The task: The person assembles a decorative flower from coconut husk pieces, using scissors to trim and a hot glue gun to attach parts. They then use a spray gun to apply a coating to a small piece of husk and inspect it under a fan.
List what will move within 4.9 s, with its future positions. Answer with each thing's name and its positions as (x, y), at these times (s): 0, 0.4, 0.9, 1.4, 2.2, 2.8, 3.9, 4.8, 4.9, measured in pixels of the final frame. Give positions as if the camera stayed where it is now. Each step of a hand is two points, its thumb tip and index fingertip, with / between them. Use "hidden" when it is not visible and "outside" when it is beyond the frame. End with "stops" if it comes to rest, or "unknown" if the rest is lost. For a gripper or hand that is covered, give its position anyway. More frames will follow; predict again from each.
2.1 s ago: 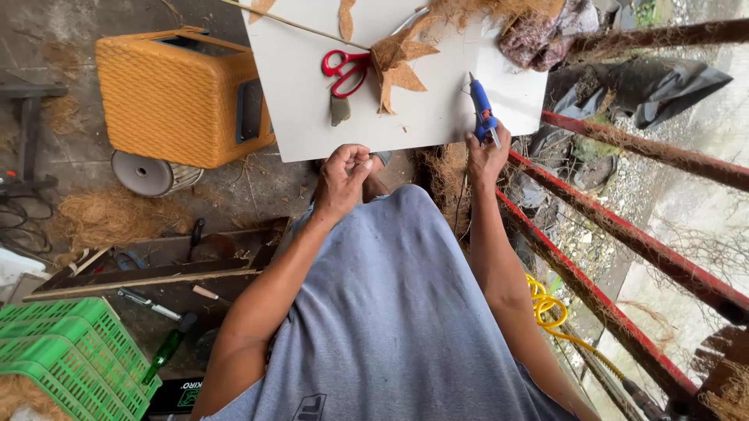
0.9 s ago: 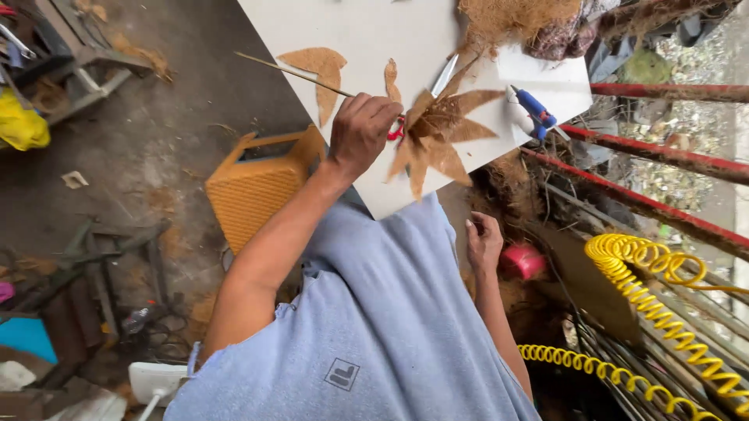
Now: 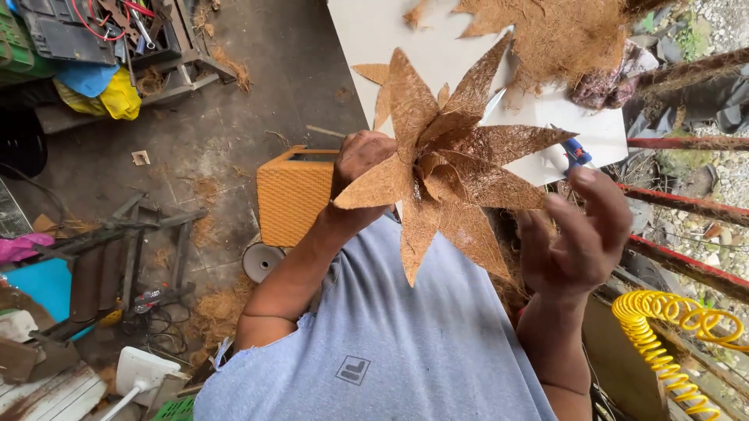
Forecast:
coconut husk flower on a stick: (439, 161) (443, 171) (443, 180) (450, 182) (396, 122) (393, 11) (448, 90) (437, 89) (437, 89)
left hand: (400, 160)/(403, 157) (396, 171)/(383, 200) (410, 181)/(412, 170) (418, 179)/(417, 177) (380, 147)/(370, 158) (360, 5)/(364, 9) (425, 56)/(428, 64) (400, 51)/(416, 40) (399, 46)/(412, 36)
right hand: (533, 214)/(552, 204) (489, 214)/(490, 214) (471, 267)/(478, 243) (478, 269)/(484, 247) (561, 289)/(561, 221) (484, 168)/(484, 166) (555, 17)/(553, 14) outside outside

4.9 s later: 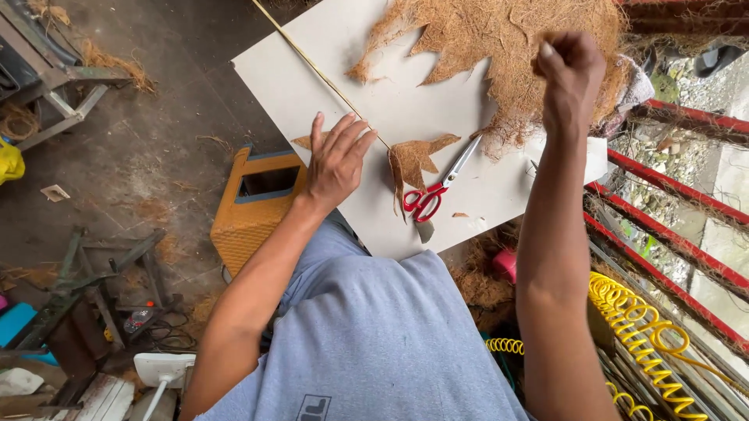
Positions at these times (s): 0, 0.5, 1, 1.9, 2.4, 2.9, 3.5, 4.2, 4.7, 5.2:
coconut husk flower on a stick: (410, 160) (410, 160) (410, 160) (410, 160) (405, 149) (353, 203) (200, 259) (177, 254) (247, 187) (305, 132)
two-leaf husk cutout: (303, 141) (303, 141) (303, 141) (303, 141) (303, 141) (303, 141) (303, 141) (335, 151) (344, 158) (444, 24)
small husk scrap: hidden (422, 252) (404, 265) (411, 268) (454, 218) (450, 223) stops
left hand: (360, 145)/(375, 136) (419, 264)/(420, 245) (402, 271)/(402, 268) (396, 274)/(404, 265) (356, 139)/(375, 136) (250, 189)/(282, 164) (223, 282)/(224, 266) (213, 280)/(223, 265) (259, 221)/(264, 220) (300, 176)/(307, 175)
right hand: (544, 48)/(544, 47) (421, 255)/(426, 247) (404, 279)/(406, 265) (419, 279)/(419, 273) (458, 242)/(460, 226) (428, 240)/(434, 240) (532, 151)/(536, 138) (346, 163)/(346, 124) (360, 148)/(359, 128) (460, 23)/(469, 4)

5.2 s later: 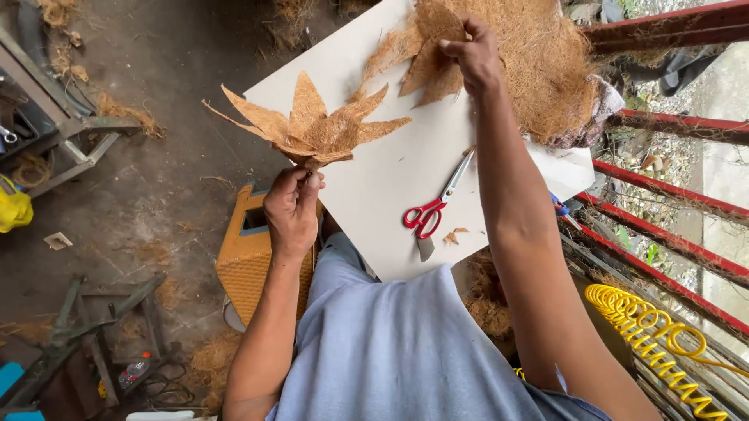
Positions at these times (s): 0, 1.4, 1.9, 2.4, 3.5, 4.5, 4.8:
coconut husk flower on a stick: (316, 137) (400, 181) stops
two-leaf husk cutout: (433, 44) hidden (492, 58) (492, 58) (492, 58) hidden hidden
left hand: (313, 178)/(319, 178) (372, 162)/(372, 168) (353, 146)/(359, 135) (356, 96)/(356, 76) (403, 107)/(408, 87) (451, 264)/(461, 258) (443, 273)/(450, 266)
right hand: (446, 44)/(453, 28) (499, 203)/(501, 196) (464, 137)/(466, 131) (448, 100)/(445, 86) (505, 167)/(508, 165) (461, 232)/(462, 231) (472, 237)/(474, 235)

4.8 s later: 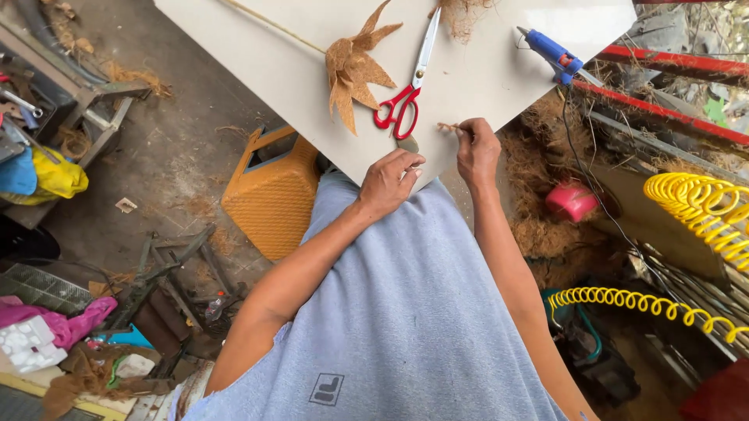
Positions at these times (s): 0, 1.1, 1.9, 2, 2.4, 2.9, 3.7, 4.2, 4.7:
small husk scrap: (448, 127) (442, 176) (424, 178) (423, 175) (429, 177) (437, 176) (452, 80) (433, 73) (433, 73)
left hand: (416, 171)/(422, 160) (443, 181)/(441, 164) (419, 179)/(421, 166) (415, 177)/(416, 165) (422, 175)/(421, 166) (434, 180)/(428, 170) (395, 152)/(405, 129) (262, 19)/(262, 7) outside
right hand: (459, 128)/(460, 124) (444, 184)/(447, 175) (462, 162)/(464, 158) (459, 160)/(461, 154) (423, 190)/(429, 181) (433, 186)/(432, 173) (458, 79)/(459, 78) (430, 117)/(431, 120) (386, 112)/(405, 106)

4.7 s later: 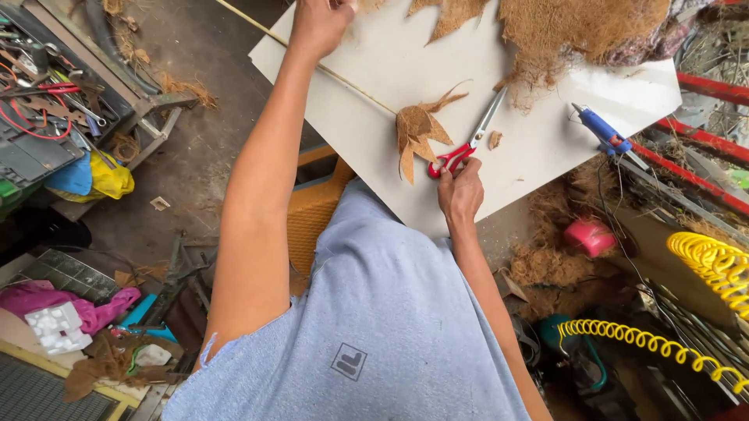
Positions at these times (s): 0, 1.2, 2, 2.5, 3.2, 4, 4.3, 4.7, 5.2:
red-handled scissors: (470, 146) (471, 167) (491, 212) (504, 172) (495, 169) stops
large coconut husk sheet: (568, 30) (548, 14) (510, 1) (506, 1) outside (514, 1) (503, 11) (538, 122) (538, 122)
narrow fibrous husk strip: hidden hidden hidden hidden hidden (644, 131) (675, 173) (597, 198) (502, 261)
left hand: (350, 8)/(339, 9) (531, 75)/(545, 18) outside outside (486, 21)/outside (550, 50)/(562, 28) (557, 57)/outside (591, 228)/(602, 213) (503, 276)/(501, 258)
right hand: (446, 170)/(463, 166) (462, 202)/(462, 196) (484, 244)/(485, 232) (484, 193)/(494, 191) (587, 52)/(579, 54) (649, 158)/(639, 155) (662, 198)/(656, 194) (582, 212)/(572, 208) (578, 291)/(577, 277)

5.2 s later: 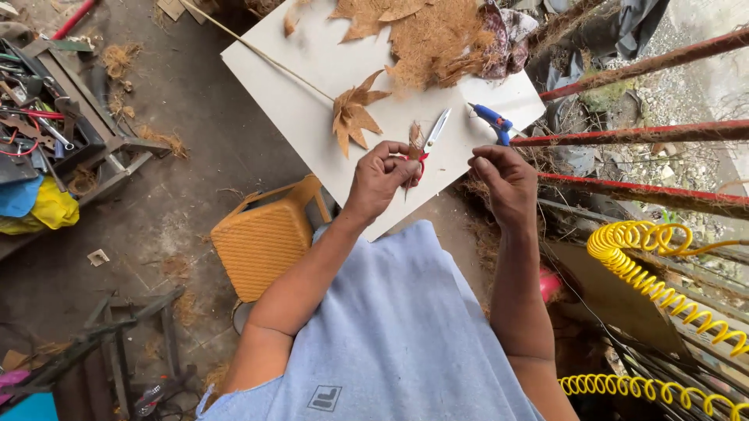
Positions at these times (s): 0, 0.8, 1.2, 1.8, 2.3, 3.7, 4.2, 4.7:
narrow fibrous husk strip: (414, 150) (386, 201) (390, 205) (419, 194) (418, 181) (331, 204) (334, 194) (328, 186)
left hand: (417, 161)/(415, 152) (383, 206)/(387, 207) (383, 213)/(388, 212) (414, 203)/(415, 194) (412, 181)/(417, 177) (314, 211)/(317, 214) (317, 205)/(319, 206) (314, 195)/(317, 197)
right hand: (476, 159)/(473, 150) (389, 202)/(395, 189) (397, 204)/(399, 194) (429, 191)/(431, 181) (426, 178)/(431, 172) (333, 203)/(340, 198) (332, 199)/(344, 186) (314, 193)/(318, 188)

